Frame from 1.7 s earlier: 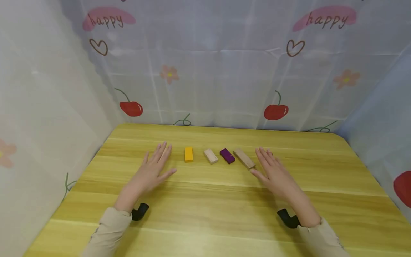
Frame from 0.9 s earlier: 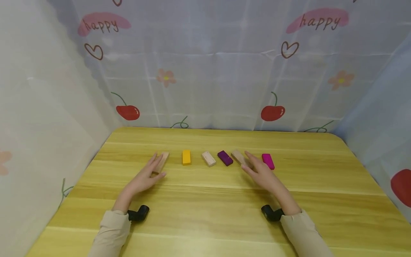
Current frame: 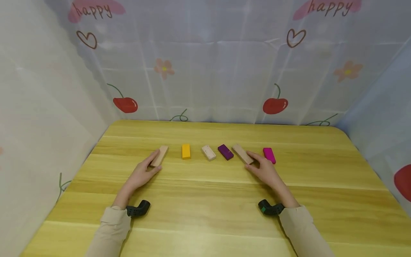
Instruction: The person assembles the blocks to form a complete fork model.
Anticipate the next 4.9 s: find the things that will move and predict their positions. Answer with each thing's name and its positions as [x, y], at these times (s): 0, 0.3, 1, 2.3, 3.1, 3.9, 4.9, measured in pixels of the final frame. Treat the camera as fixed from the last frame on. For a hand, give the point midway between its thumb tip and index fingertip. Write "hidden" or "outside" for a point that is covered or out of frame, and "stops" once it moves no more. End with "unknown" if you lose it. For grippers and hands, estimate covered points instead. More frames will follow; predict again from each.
long wooden block: [243, 154] [242, 154] [243, 153] [246, 149] [237, 163] [222, 178] [219, 178]
right hand: [248, 158] [248, 158] [251, 155] [256, 149] [246, 152] [226, 165] [219, 169]

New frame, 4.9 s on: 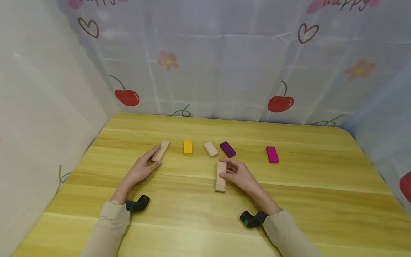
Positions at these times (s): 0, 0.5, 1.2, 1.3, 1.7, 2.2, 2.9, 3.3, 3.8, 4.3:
right hand: [221, 167] [222, 165] [222, 166] [221, 166] [221, 167] [222, 173] [221, 178] unknown

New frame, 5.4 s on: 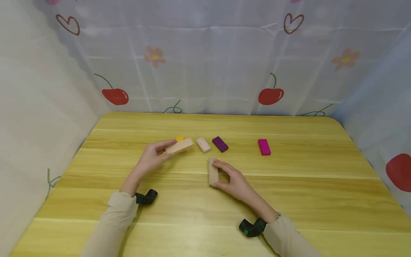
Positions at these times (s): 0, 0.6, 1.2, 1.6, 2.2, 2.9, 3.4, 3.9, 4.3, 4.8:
long wooden block: [179, 146] [212, 152] [213, 152] stops
left hand: [177, 148] [208, 149] [210, 150] [211, 153] [211, 153] [209, 156] [208, 162] [210, 163] [213, 163] [214, 164]

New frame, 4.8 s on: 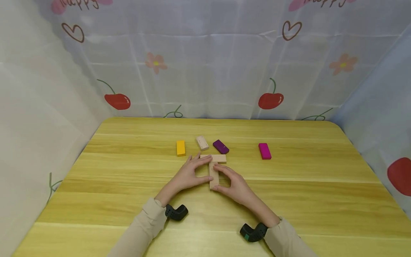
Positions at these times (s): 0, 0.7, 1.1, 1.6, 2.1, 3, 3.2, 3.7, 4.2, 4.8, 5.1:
short pale wooden block: [202, 143] [202, 143] [202, 143] [202, 143] [202, 143] [202, 143] [202, 143] [202, 142] [209, 140] [220, 146] [224, 155]

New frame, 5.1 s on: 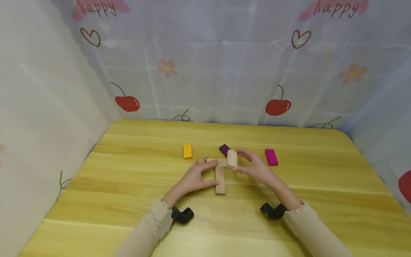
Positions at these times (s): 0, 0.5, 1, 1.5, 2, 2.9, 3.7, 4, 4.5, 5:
short pale wooden block: [232, 159] [230, 179] [227, 195] [226, 203] [223, 205] stops
right hand: [235, 160] [233, 179] [230, 195] [228, 203] [226, 204] [226, 203] [225, 204] [225, 205] [240, 182] [233, 149]

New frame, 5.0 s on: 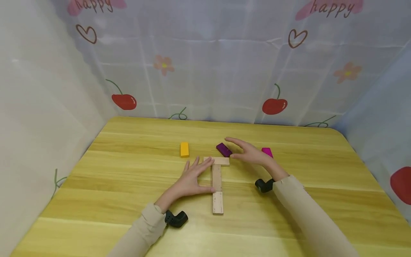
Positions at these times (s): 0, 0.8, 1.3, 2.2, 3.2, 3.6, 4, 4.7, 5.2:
right hand: [229, 148] [227, 149] [232, 146] [232, 146] [231, 146] [231, 147] [237, 142] [271, 147] [269, 154]

